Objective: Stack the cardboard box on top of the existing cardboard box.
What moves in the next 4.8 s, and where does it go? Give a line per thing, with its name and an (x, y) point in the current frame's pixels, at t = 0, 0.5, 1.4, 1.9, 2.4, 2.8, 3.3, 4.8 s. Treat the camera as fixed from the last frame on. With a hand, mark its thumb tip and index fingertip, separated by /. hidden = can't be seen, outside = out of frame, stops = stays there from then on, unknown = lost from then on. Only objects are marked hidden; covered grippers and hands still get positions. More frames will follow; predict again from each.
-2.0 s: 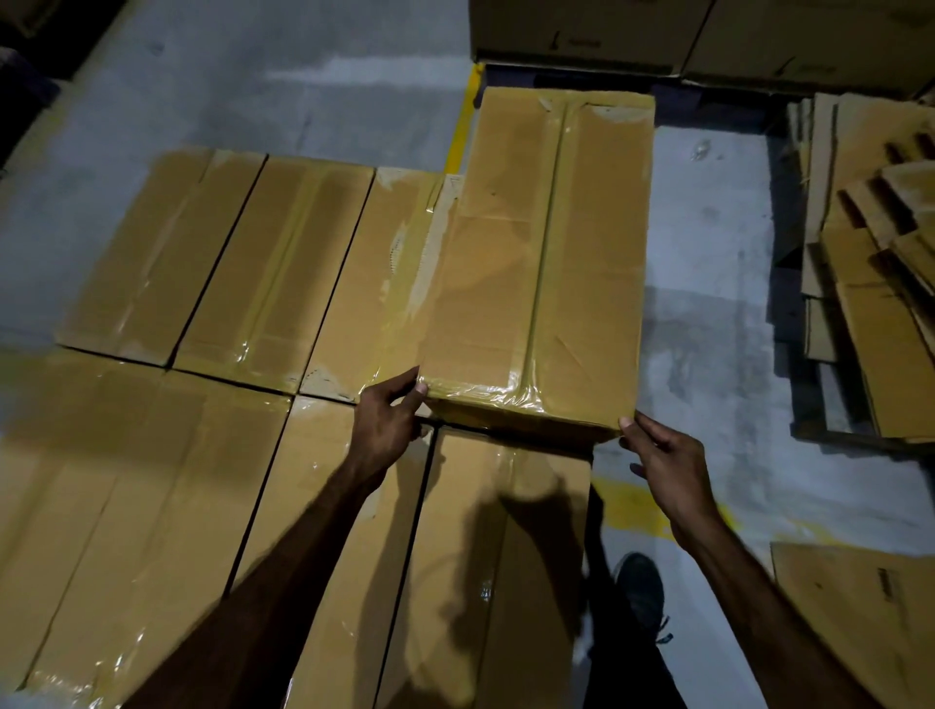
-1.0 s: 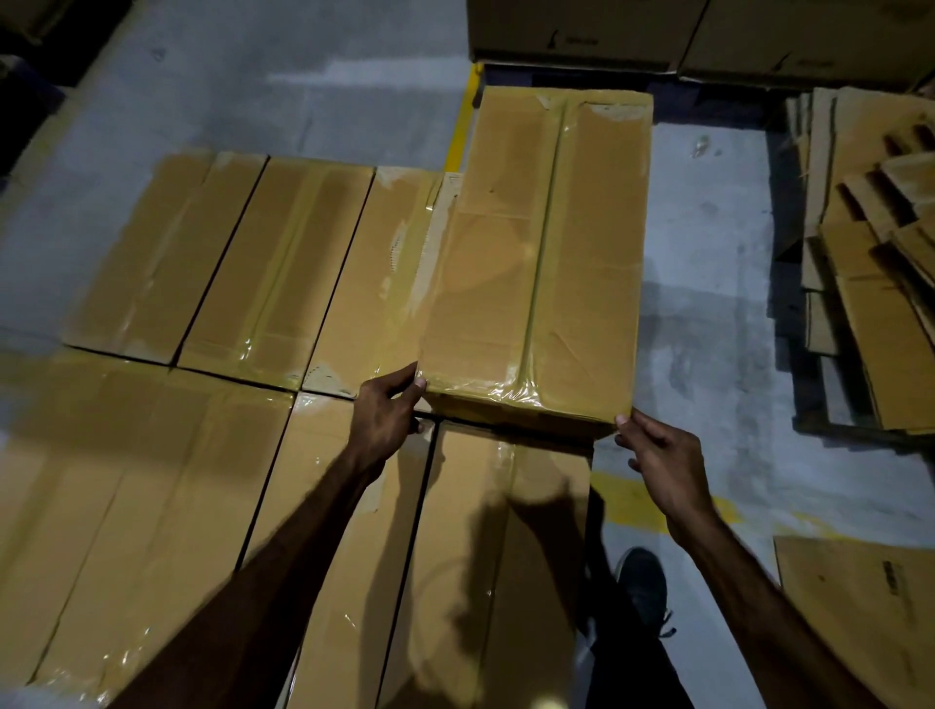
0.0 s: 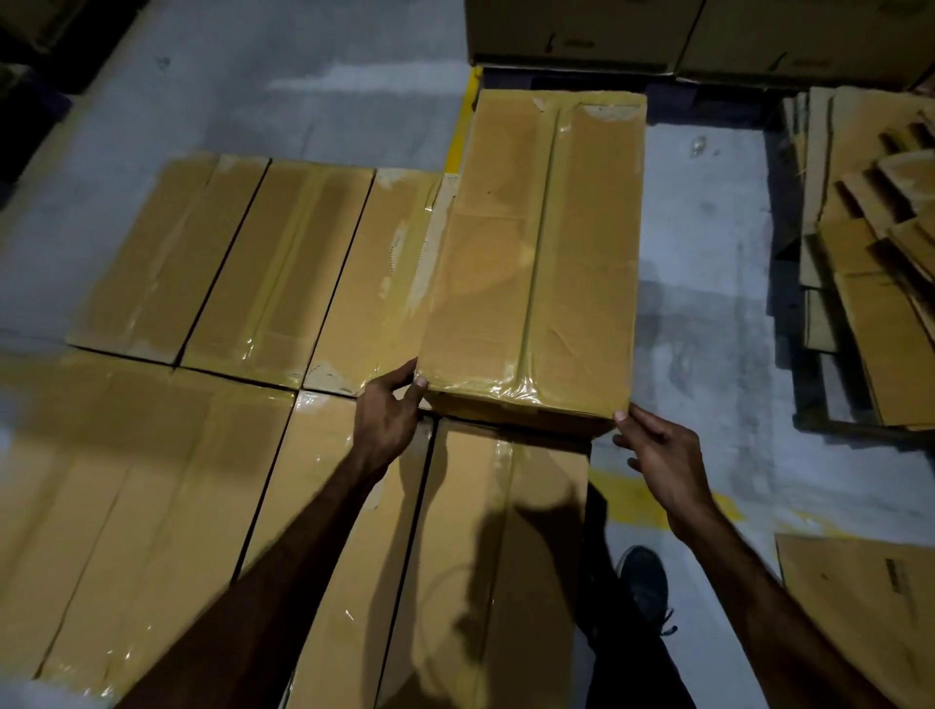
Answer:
long cardboard box with yellowish tape: (536, 254) (527, 258) (477, 288) (475, 295) (475, 295) (488, 308) (478, 348) (475, 347)
left hand: (423, 372)/(416, 355) (535, 367)/(519, 330) (642, 261)/(627, 200) (612, 265)/(592, 214) (596, 251)/(557, 210) (565, 220)/(515, 192) (549, 146)/(492, 126) (559, 122)/(498, 106)
right hand: (619, 414)/(625, 399) (637, 392)/(618, 404) unknown

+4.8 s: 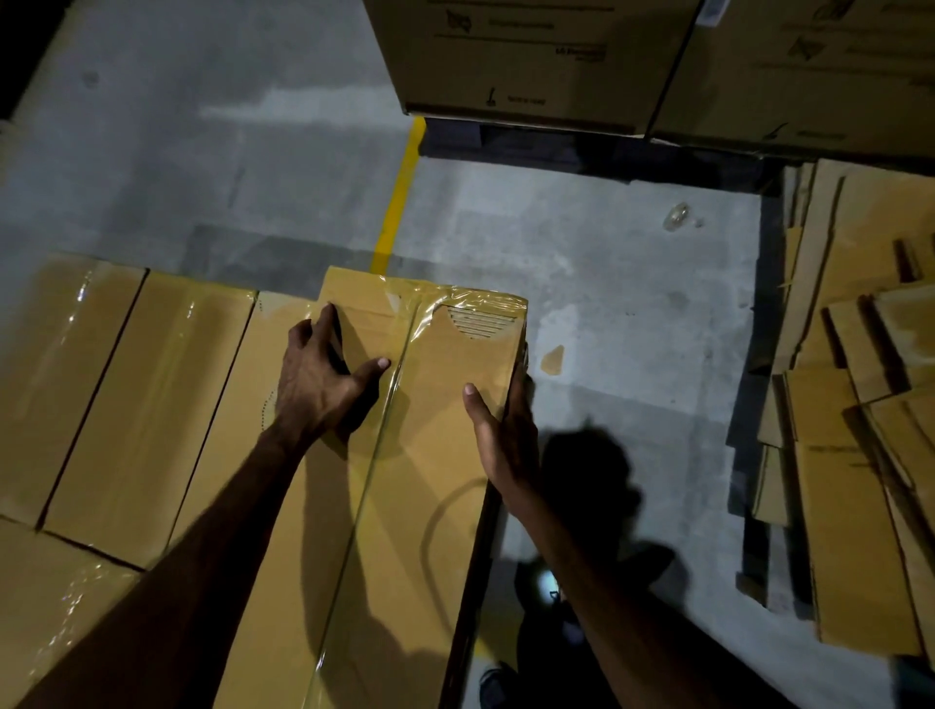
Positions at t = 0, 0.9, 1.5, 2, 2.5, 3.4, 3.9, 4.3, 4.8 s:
long cardboard box with yellowish tape: (380, 482) (405, 460) (420, 413) (414, 430) stops
left hand: (389, 359)/(334, 306) (302, 533)/(251, 488) outside/(211, 678) outside outside unknown
right hand: (468, 383)/(525, 350) (441, 514)/(490, 471) outside/(442, 670) outside outside unknown

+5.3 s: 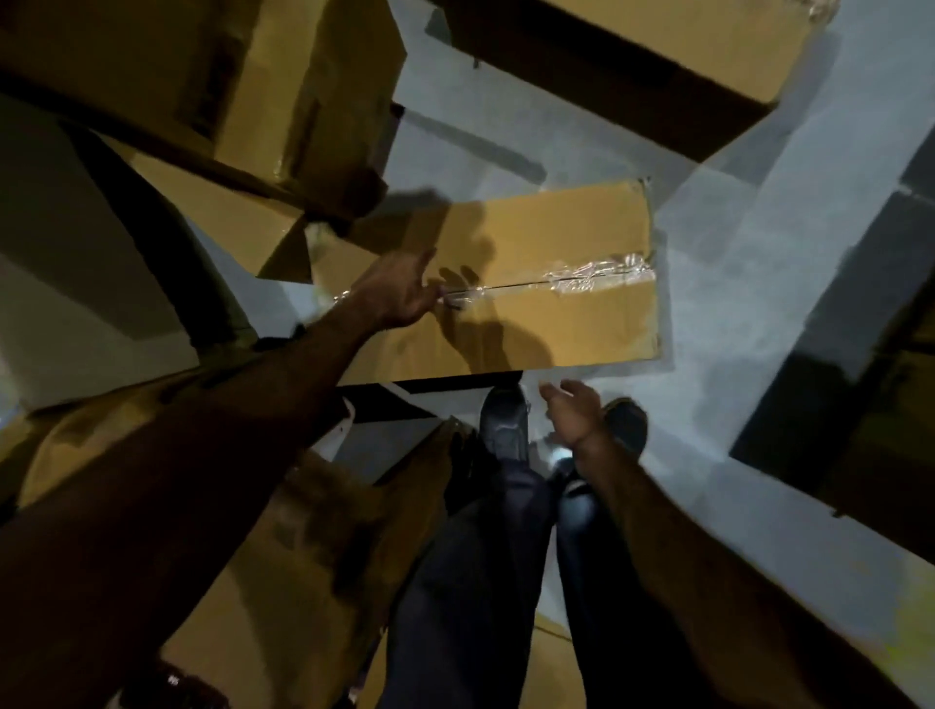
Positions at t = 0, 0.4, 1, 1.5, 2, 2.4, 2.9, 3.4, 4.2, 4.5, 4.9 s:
cardboard box with clear tape and torn seam: (489, 288) (495, 285) (540, 299) (693, 303) outside hidden hidden hidden hidden hidden hidden
left hand: (452, 284)/(425, 262) (464, 244)/(449, 206) (504, 260)/(489, 235) (637, 268)/(606, 219) unknown
right hand: (538, 383)/(552, 388) (509, 348)/(503, 349) (565, 344)/(562, 344) (732, 387)/(693, 386) outside unknown

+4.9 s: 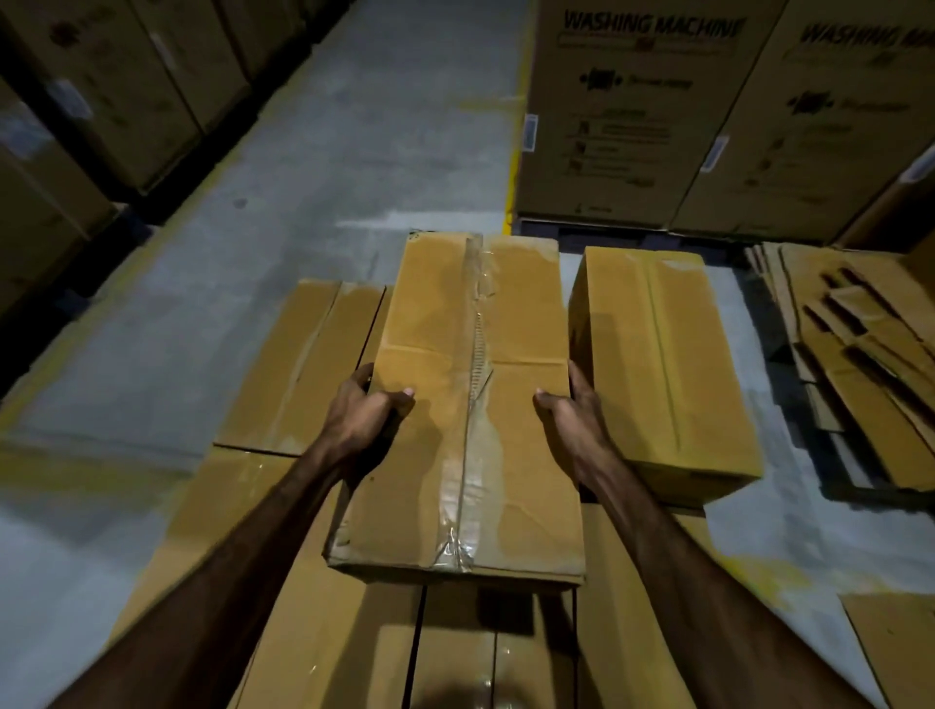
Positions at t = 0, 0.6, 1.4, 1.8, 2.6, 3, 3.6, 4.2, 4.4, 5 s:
cardboard box with clear tape and torn seam: (472, 395) (499, 345) (510, 338) (513, 338) (519, 346) (519, 344) stops
left hand: (410, 391)/(402, 376) (448, 372)/(445, 348) (456, 364)/(453, 337) (456, 364)/(455, 338) (468, 405)/(447, 396) (468, 403)/(442, 395) (469, 400)/(450, 398) (468, 402)/(449, 393) (470, 399)/(445, 390) (468, 400)/(441, 390)
right hand: (538, 392)/(558, 362) (542, 360)/(568, 338) (553, 355)/(576, 340) (553, 354)/(579, 338) (581, 439)/(593, 405) (585, 467)/(593, 408) stops

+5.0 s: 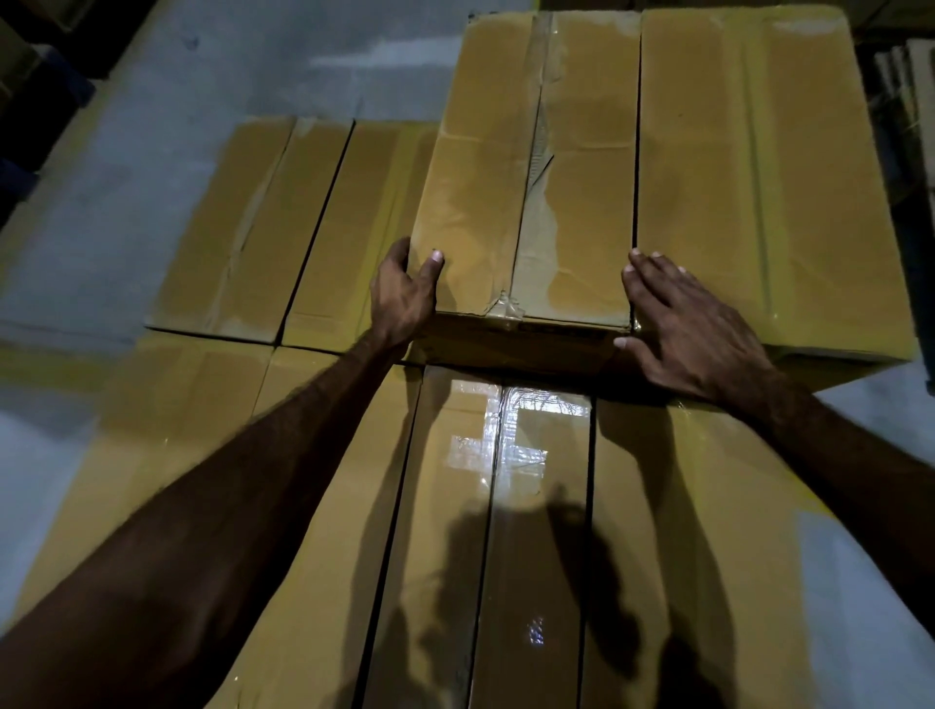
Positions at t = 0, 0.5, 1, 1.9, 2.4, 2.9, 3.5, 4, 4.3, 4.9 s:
left hand: (441, 246)/(405, 237) (440, 252)/(416, 242) (447, 252)/(432, 234) (413, 393)/(371, 316) unknown
right hand: (618, 335)/(633, 264) (618, 338)/(634, 264) (601, 342)/(640, 262) (629, 414)/(681, 328) unknown

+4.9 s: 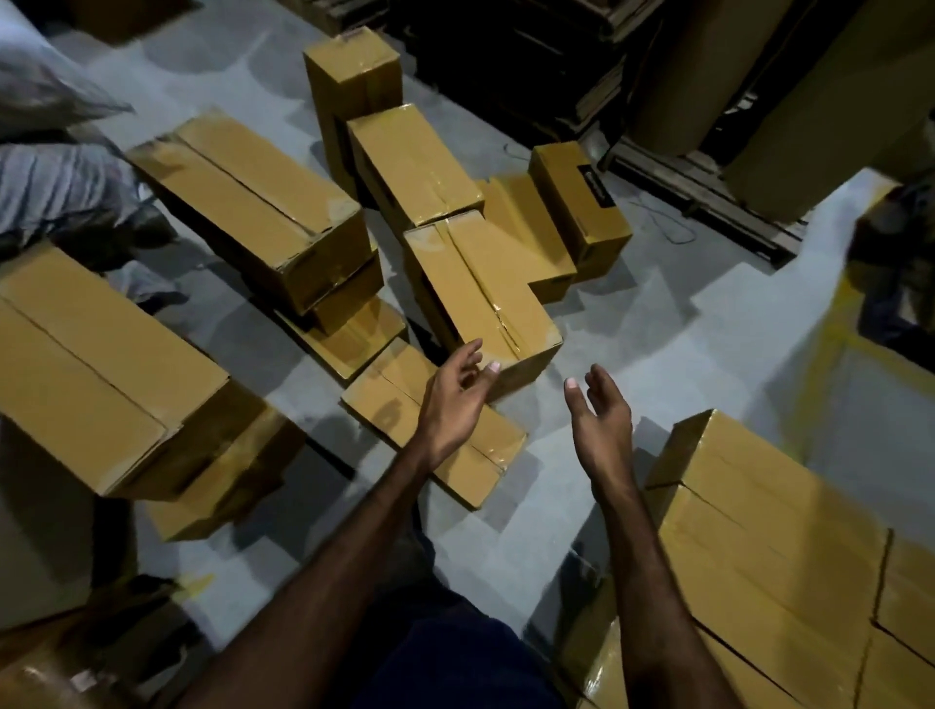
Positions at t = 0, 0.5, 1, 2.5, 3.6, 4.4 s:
Crompton cardboard box: (482, 295) (482, 295) (482, 295) (528, 307) (773, 367) outside
left hand: (494, 361)/(479, 335) (483, 284)/(470, 275) (494, 297)/(470, 304) (496, 264)/(485, 267) (811, 286)/(799, 292) outside
right hand: (572, 377)/(597, 361) (555, 288)/(579, 281) (545, 293)/(553, 285) (596, 252)/(595, 261) outside outside

